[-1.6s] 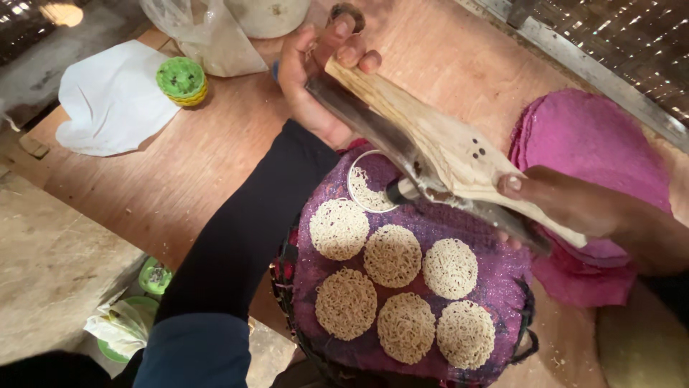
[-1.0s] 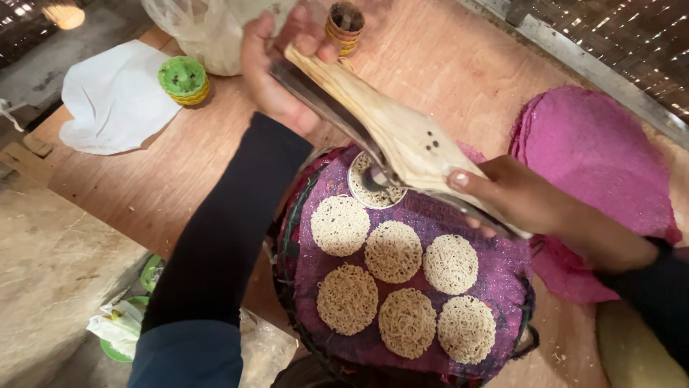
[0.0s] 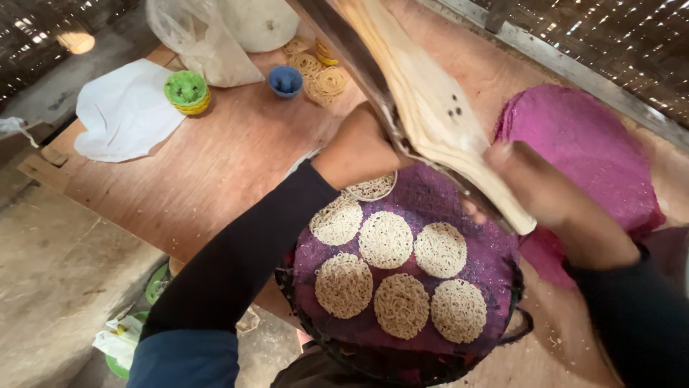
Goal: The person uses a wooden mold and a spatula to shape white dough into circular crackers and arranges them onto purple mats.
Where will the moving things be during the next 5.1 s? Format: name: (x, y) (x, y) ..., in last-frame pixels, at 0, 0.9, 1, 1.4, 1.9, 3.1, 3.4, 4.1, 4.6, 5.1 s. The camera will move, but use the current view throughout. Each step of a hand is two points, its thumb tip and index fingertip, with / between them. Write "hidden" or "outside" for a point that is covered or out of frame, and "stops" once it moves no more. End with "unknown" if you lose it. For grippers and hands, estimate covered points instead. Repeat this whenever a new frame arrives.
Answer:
light wooden press plunger: (433, 108) (376, 76) (378, 75) (456, 142) outside outside outside outside outside outside
dark wooden press mold with barrel: (398, 135) (355, 114) (360, 115) (361, 138) outside outside outside outside outside outside
white plastic ring: (370, 181) (421, 176) (429, 190) (408, 168) stops
left hand: (432, 149)/(430, 124) (401, 129)/(395, 94) (401, 130)/(395, 95) (474, 165)/(470, 121) outside outside outside outside outside outside
right hand: (501, 151)/(454, 181) (417, 212)/(422, 148) (428, 224)/(443, 156) (681, 229)/(647, 197) outside outside outside outside outside outside

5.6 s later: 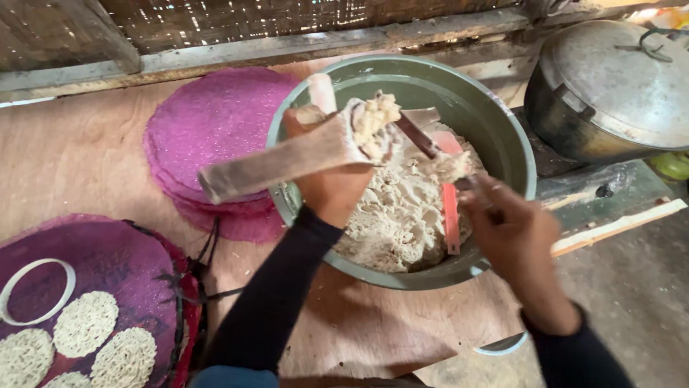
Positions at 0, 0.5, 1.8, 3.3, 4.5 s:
light wooden press plunger: (318, 102) (295, 153) outside outside outside
dark wooden press mold with barrel: (361, 135) (239, 96) outside outside outside
long dark spatula knife: (447, 162) (448, 214) (162, 323) stops
left hand: (364, 128)/(342, 120) (285, 114)/(216, 67) outside outside outside
right hand: (466, 195)/(478, 173) (467, 226)/(474, 219) outside (55, 268)/(97, 292) (23, 283)/(105, 282)

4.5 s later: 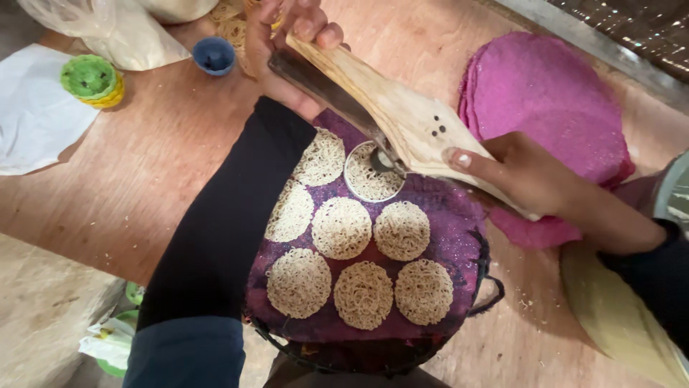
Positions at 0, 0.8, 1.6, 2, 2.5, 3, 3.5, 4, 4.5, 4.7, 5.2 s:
light wooden press plunger: (415, 127) (453, 102) (366, 80) (384, 91) (383, 102) (487, 177) outside outside outside outside outside
dark wooden press mold with barrel: (382, 145) (407, 129) (328, 115) (340, 116) (338, 122) (385, 76) outside outside outside outside outside
white plastic ring: (375, 171) (375, 171) (445, 172) (469, 219) (460, 220) (488, 214) (520, 206) stops
left hand: (270, 5)/(295, 17) (427, 145)/(419, 109) (391, 122)/(376, 83) (405, 135)/(390, 95) (402, 144)/(389, 102) (514, 233)/(529, 179) outside outside outside outside outside
right hand: (454, 157)/(471, 191) (461, 174)/(424, 166) (437, 191)/(439, 139) (461, 254)/(481, 189) (448, 248)/(469, 180) outside/(648, 211) outside outside outside outside outside

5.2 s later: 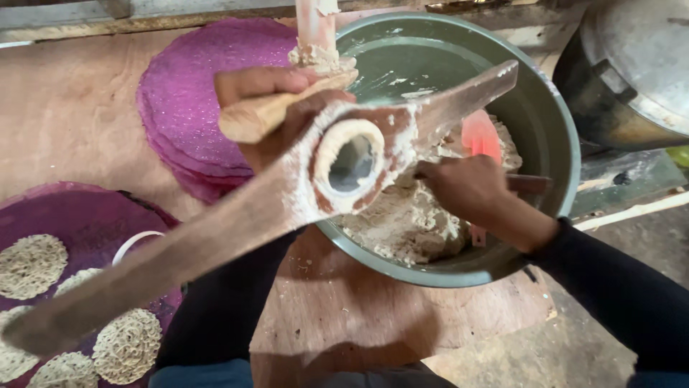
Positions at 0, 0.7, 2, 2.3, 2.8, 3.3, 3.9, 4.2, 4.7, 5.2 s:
light wooden press plunger: (314, 81) (291, 73) (260, 74) (249, 61) (278, 89) (258, 105) (182, 160) (229, 329) (250, 289) outside
dark wooden press mold with barrel: (350, 162) (361, 163) (340, 116) (337, 98) (370, 154) (342, 158) outside outside outside outside
long dark spatula knife: (484, 181) (538, 169) (424, 161) (455, 180) (432, 177) (452, 185) (471, 206) (458, 205) stops
left hand: (360, 144)/(325, 105) (358, 127)/(355, 123) (356, 76)/(335, 86) (354, 90)/(335, 107) (356, 111)/(340, 123) (325, 114)/(294, 112) (99, 219)/(42, 207) (114, 271)/(71, 251) (60, 360)/(20, 335) outside
right hand: (434, 180)/(430, 173) (546, 193)/(536, 171) (440, 195)/(437, 159) (480, 214)/(461, 201) (478, 208)/(449, 167) (485, 208)/(461, 181) (468, 207)/(470, 208) (293, 278)/(285, 234) (205, 319)/(228, 256) outside/(1, 338)

